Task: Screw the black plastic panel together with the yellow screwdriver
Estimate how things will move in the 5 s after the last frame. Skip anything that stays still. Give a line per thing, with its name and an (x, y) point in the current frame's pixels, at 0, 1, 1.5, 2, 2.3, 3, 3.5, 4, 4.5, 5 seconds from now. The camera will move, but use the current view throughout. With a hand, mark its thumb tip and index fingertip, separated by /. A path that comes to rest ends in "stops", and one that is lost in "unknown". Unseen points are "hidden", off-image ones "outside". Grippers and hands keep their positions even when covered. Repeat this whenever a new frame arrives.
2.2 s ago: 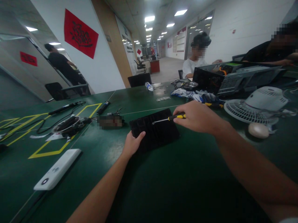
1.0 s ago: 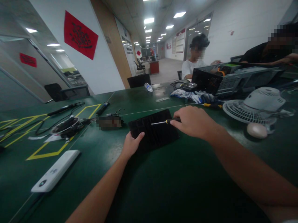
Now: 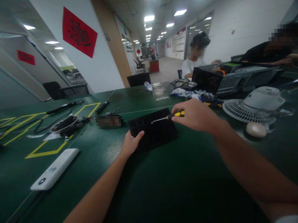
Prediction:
yellow and black screwdriver: (169, 116) (168, 118) (175, 130) (171, 115) (175, 111) (167, 116) (167, 115) (168, 116) (170, 117) (168, 113)
right hand: (173, 117)/(173, 115) (172, 119)/(170, 115) (180, 134)/(181, 130) (177, 118)/(175, 109) (182, 113)/(180, 109) (170, 114)/(171, 114) (170, 112)/(172, 114) (171, 112)/(172, 114) (173, 116)/(175, 113) (171, 112)/(171, 111)

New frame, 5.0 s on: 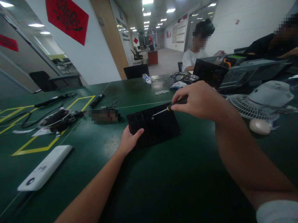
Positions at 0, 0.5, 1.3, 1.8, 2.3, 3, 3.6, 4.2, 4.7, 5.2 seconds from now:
yellow and black screwdriver: (170, 108) (169, 109) (171, 111) (173, 108) (172, 111) (170, 113) (170, 118) (176, 112) (174, 110) (172, 113)
right hand: (173, 107)/(174, 106) (171, 108)/(172, 107) (177, 111)/(177, 109) (180, 113)/(179, 106) (180, 111)/(177, 108) (180, 113)/(175, 111) (176, 125)/(175, 118) (185, 113)/(178, 111) (180, 112)/(177, 107) (177, 112)/(172, 110)

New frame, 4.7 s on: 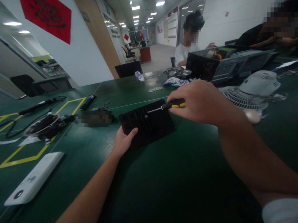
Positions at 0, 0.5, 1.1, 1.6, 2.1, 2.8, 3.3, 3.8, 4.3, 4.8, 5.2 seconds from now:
yellow and black screwdriver: (165, 107) (164, 110) (162, 111) (162, 111) (161, 111) (161, 113) (164, 114) (164, 108) (164, 113) (163, 115) (164, 109)
right hand: (172, 108)/(168, 104) (168, 109)/(164, 107) (166, 110)/(163, 110) (167, 112)/(163, 110) (167, 112)/(162, 111) (168, 113)/(162, 111) (171, 117)/(171, 108) (170, 109)/(168, 106) (167, 113)/(169, 112) (164, 115)/(171, 118) (171, 109)/(168, 107)

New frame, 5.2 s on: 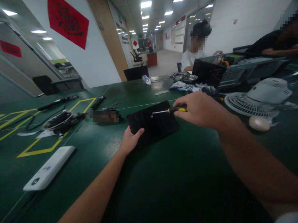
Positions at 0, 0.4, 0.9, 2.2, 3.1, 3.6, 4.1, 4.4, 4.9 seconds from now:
right hand: (178, 111)/(175, 109) (176, 113)/(172, 112) (174, 114)/(171, 112) (177, 116)/(174, 113) (171, 113)/(177, 116) (177, 110)/(174, 107) (176, 111)/(171, 108) stops

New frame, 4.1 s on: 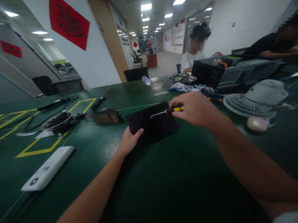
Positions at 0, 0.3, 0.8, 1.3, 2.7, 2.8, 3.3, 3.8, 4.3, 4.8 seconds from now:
right hand: (175, 112)/(170, 109) (174, 112)/(170, 109) (172, 112)/(170, 110) (171, 117)/(175, 113) (174, 111)/(170, 108) (174, 111)/(171, 109) (172, 112)/(177, 116) (179, 110)/(180, 108) (175, 111)/(171, 108) (175, 106)/(168, 107)

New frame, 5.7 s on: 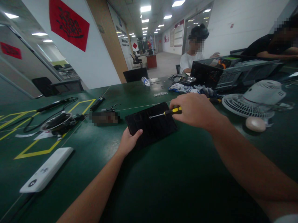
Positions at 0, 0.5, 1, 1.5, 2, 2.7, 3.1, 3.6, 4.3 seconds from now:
yellow and black screwdriver: (167, 113) (167, 114) (168, 115) (168, 116) (168, 118) (170, 120) (173, 124) (178, 129) (189, 98)
right hand: (175, 113)/(172, 111) (176, 115)/(174, 112) (174, 115)/(173, 112) (173, 116)/(173, 113) (174, 118)/(174, 114) (176, 120)/(175, 116) (178, 123)/(178, 119) (183, 127)/(181, 124) (187, 100)/(189, 100)

